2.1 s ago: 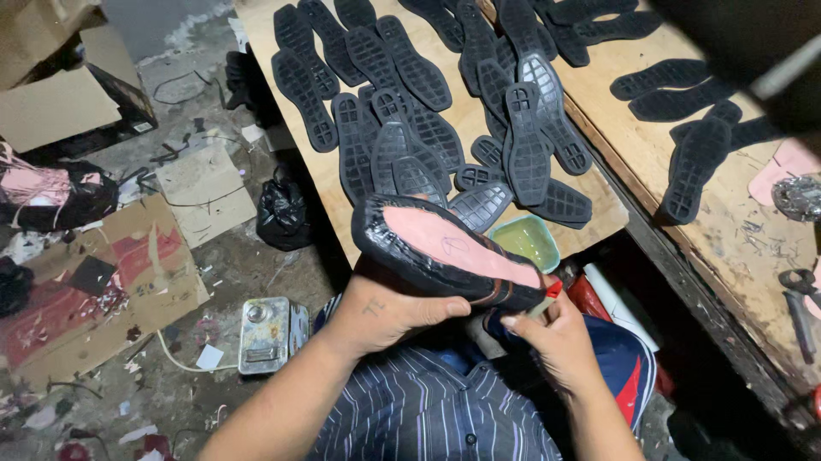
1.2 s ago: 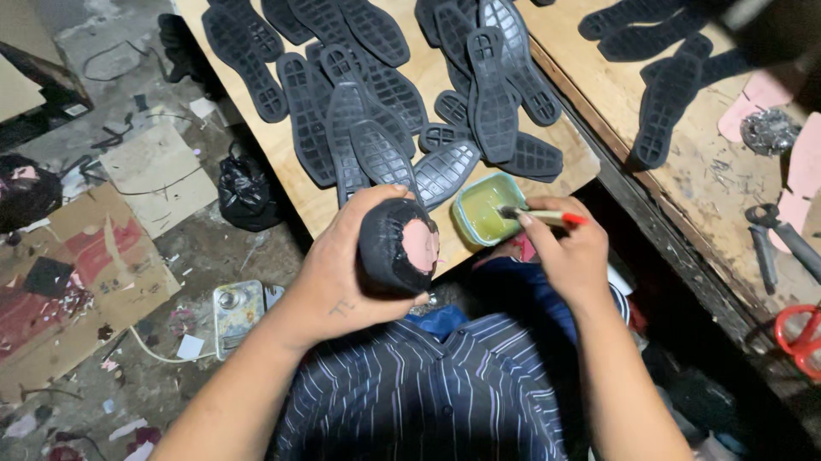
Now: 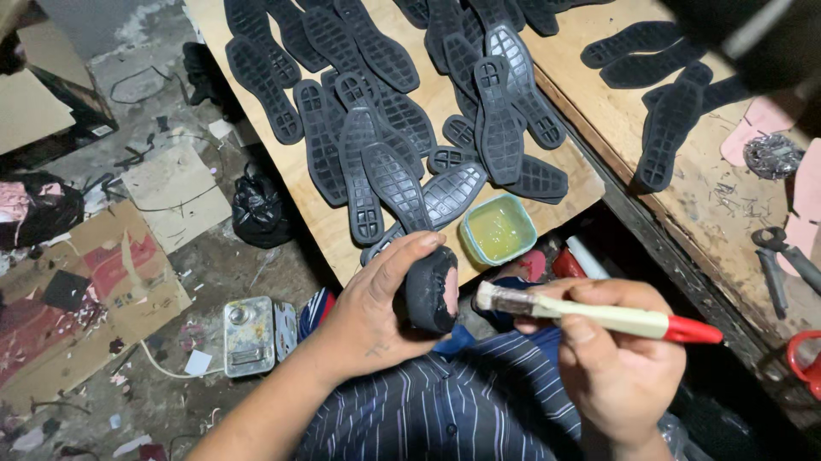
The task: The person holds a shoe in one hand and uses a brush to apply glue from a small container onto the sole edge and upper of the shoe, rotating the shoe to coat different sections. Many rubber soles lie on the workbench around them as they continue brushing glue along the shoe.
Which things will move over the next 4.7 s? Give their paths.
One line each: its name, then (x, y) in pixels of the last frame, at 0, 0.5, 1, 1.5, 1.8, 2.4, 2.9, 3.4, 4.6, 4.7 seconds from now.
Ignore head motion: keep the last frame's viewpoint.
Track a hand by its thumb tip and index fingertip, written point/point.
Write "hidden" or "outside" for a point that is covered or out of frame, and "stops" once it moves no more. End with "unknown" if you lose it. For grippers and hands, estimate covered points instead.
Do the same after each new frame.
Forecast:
black shoe with pink insole: (432, 289) (431, 289) (423, 273) (422, 273) (419, 272) (425, 289) (430, 293) (431, 294) (435, 303) (435, 304)
cream brush with red tip: (597, 314) (566, 356) (570, 324) (562, 330) (557, 338) (558, 348) (545, 346) (546, 357) (545, 347) (545, 347)
left hand: (445, 340)/(433, 240) (448, 318)/(438, 253) (435, 308)/(440, 278) (431, 306)/(440, 272) (424, 302)/(439, 267) (443, 332)/(430, 249) (446, 346)/(434, 255) (444, 343)/(434, 246) (445, 359)/(436, 245) (446, 359)/(437, 245)
right hand: (576, 326)/(584, 303) (527, 347)/(545, 325) (535, 324)/(547, 302) (521, 333)/(537, 307) (513, 339)/(530, 313) (507, 339)/(530, 315) (500, 336)/(521, 315) (497, 342)/(516, 321) stops

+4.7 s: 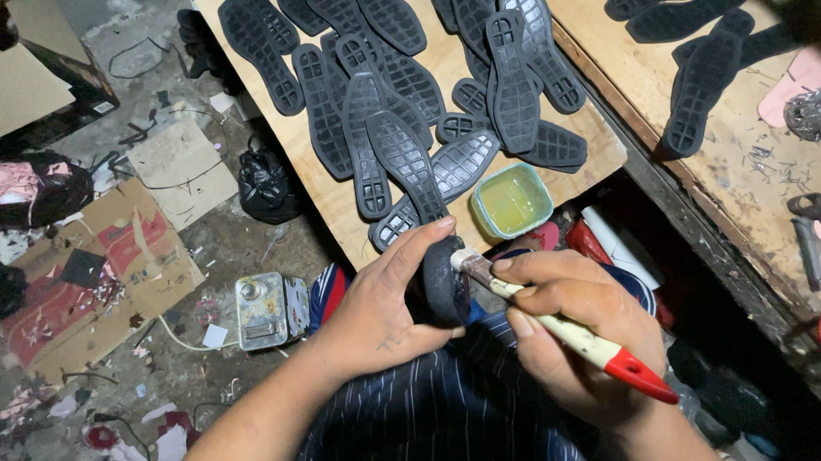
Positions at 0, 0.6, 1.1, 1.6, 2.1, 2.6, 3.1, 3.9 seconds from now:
black shoe with pink insole: (445, 280) (441, 276) (441, 274) (440, 273) (437, 268) (439, 269) (444, 270) (393, 245)
cream brush with red tip: (562, 327) (555, 336) (562, 337) (553, 339) (543, 337) (536, 322) (553, 281) (606, 258)
left hand: (457, 336)/(447, 220) (457, 330)/(437, 211) (461, 337)/(436, 209) (458, 333)/(435, 206) (461, 334)/(425, 199) (461, 336)/(432, 202) (460, 340)/(430, 204) (329, 177)/(398, 177)
right hand: (513, 316)/(528, 297) (503, 327)/(522, 302) (511, 324)/(530, 300) (504, 328)/(513, 315) (496, 325)/(511, 309) (491, 313)/(505, 293) (513, 286)/(523, 268) (602, 269)/(584, 251)

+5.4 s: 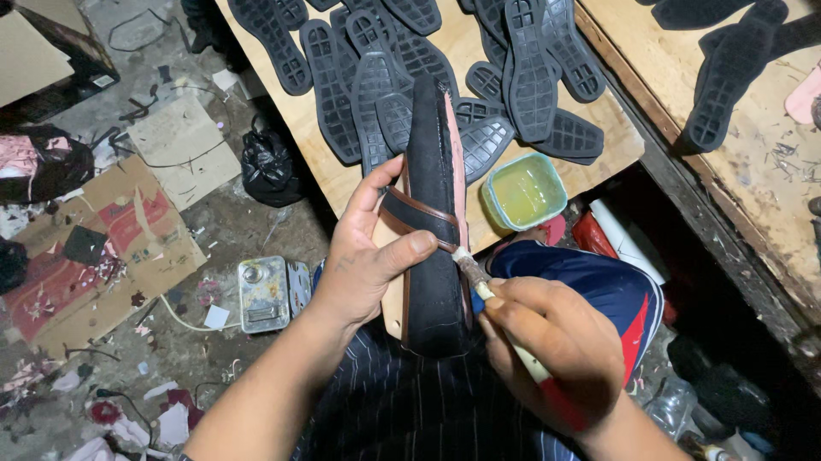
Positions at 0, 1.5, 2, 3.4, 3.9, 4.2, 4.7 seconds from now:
black shoe with pink insole: (434, 218) (435, 214) (431, 208) (425, 206) (419, 205) (428, 212) (429, 213)
cream brush with red tip: (516, 339) (517, 342) (515, 345) (523, 328) (523, 338) (539, 312) (537, 309)
left hand: (431, 239)/(410, 165) (419, 232)/(419, 157) (417, 224)/(414, 152) (408, 200)/(415, 150) (396, 189)/(412, 154) (405, 187)/(434, 168) (406, 183)/(434, 177)
right hand: (486, 324)/(498, 307) (485, 321)/(496, 305) (481, 330)/(482, 314) (491, 325)/(496, 303) (493, 336)/(496, 318) (504, 314)/(515, 295) (502, 314)/(511, 298)

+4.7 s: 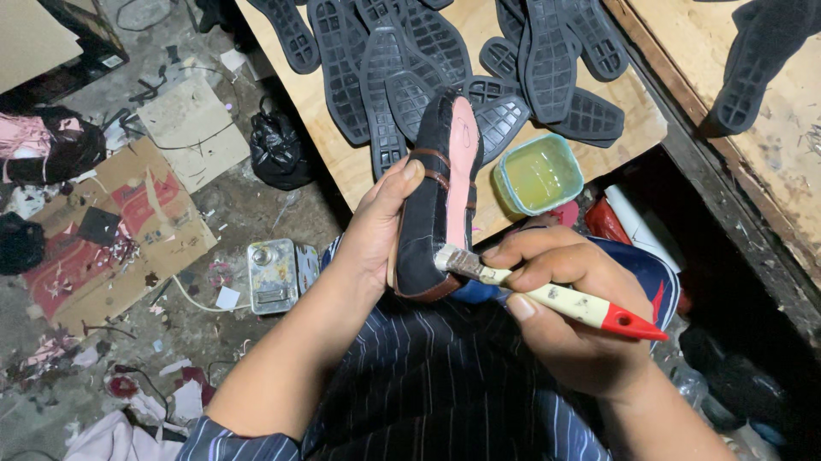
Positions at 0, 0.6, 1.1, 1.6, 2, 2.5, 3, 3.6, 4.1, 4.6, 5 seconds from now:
black shoe with pink insole: (439, 196) (440, 202) (440, 204) (439, 206) (436, 207) (452, 218) (451, 217) (439, 211) (444, 215) (439, 215) (425, 209)
cream brush with red tip: (550, 296) (558, 283) (554, 289) (556, 290) (634, 272) (565, 298) (565, 315) (579, 288) (543, 299) (559, 295) (687, 267)
left hand: (416, 164)/(445, 159) (407, 163)/(457, 179) (409, 166)/(458, 179) (408, 171)/(455, 179) (428, 170)/(462, 160) (426, 179)/(469, 192) (425, 178)/(463, 183) (434, 167)/(466, 155) (412, 172)/(465, 165) (402, 181)/(453, 164) (381, 178)/(464, 178)
right hand: (514, 300)/(523, 284) (517, 289)/(529, 273) (509, 294)/(527, 285) (513, 297)/(529, 288) (574, 281)/(599, 254) (523, 298)/(536, 286) (524, 311)/(539, 303) (531, 290)/(549, 279) (502, 305)/(517, 291) (527, 304)/(541, 289) (698, 278)/(701, 263)

